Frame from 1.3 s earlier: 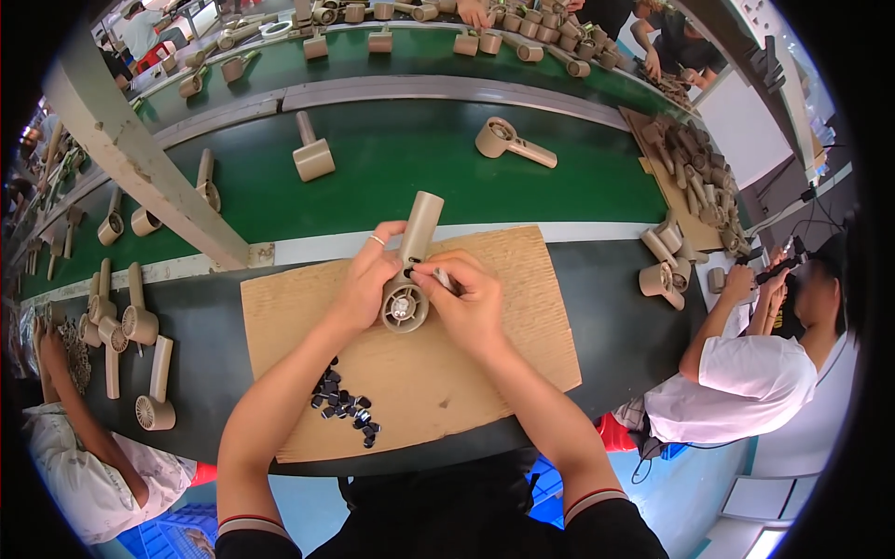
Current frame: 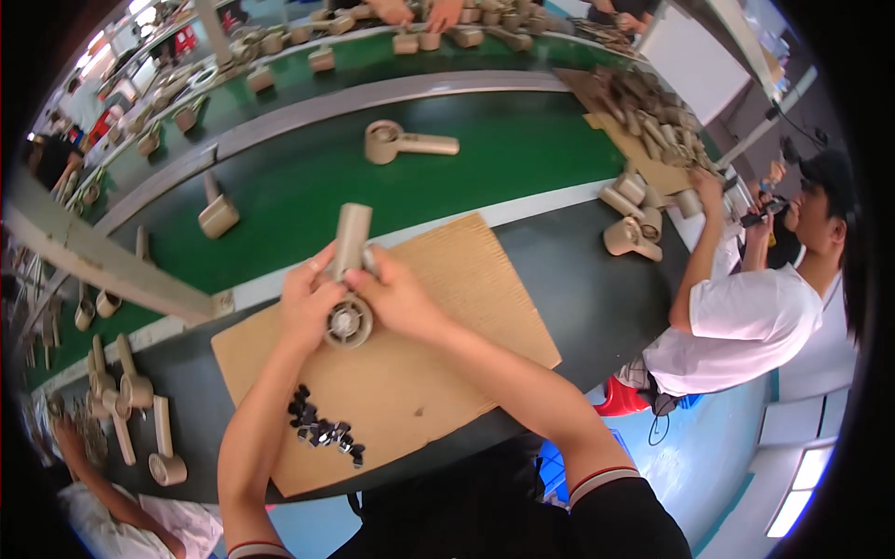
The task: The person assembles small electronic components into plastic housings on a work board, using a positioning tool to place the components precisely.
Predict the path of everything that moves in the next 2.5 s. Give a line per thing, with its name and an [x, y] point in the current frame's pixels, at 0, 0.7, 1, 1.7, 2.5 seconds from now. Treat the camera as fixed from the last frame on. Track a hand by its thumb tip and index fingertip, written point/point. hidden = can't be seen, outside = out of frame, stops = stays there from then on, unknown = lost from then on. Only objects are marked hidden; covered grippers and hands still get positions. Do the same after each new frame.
beige plastic fan housing: [348, 286] [261, 215] stops
beige plastic fan housing: [628, 239] [529, 229] [312, 274] [282, 266] [332, 292]
thin silver positioning tool: [369, 260] [353, 328] [346, 361] [292, 415] [385, 267]
left hand: [338, 289]/[339, 241] [377, 215]/[386, 220] [287, 234]/[322, 241] [260, 239]/[296, 234] [322, 264]/[349, 257]
right hand: [347, 274]/[350, 268] [533, 251]/[543, 205] [352, 371]/[333, 340] [333, 416]/[322, 400] [362, 273]/[358, 265]

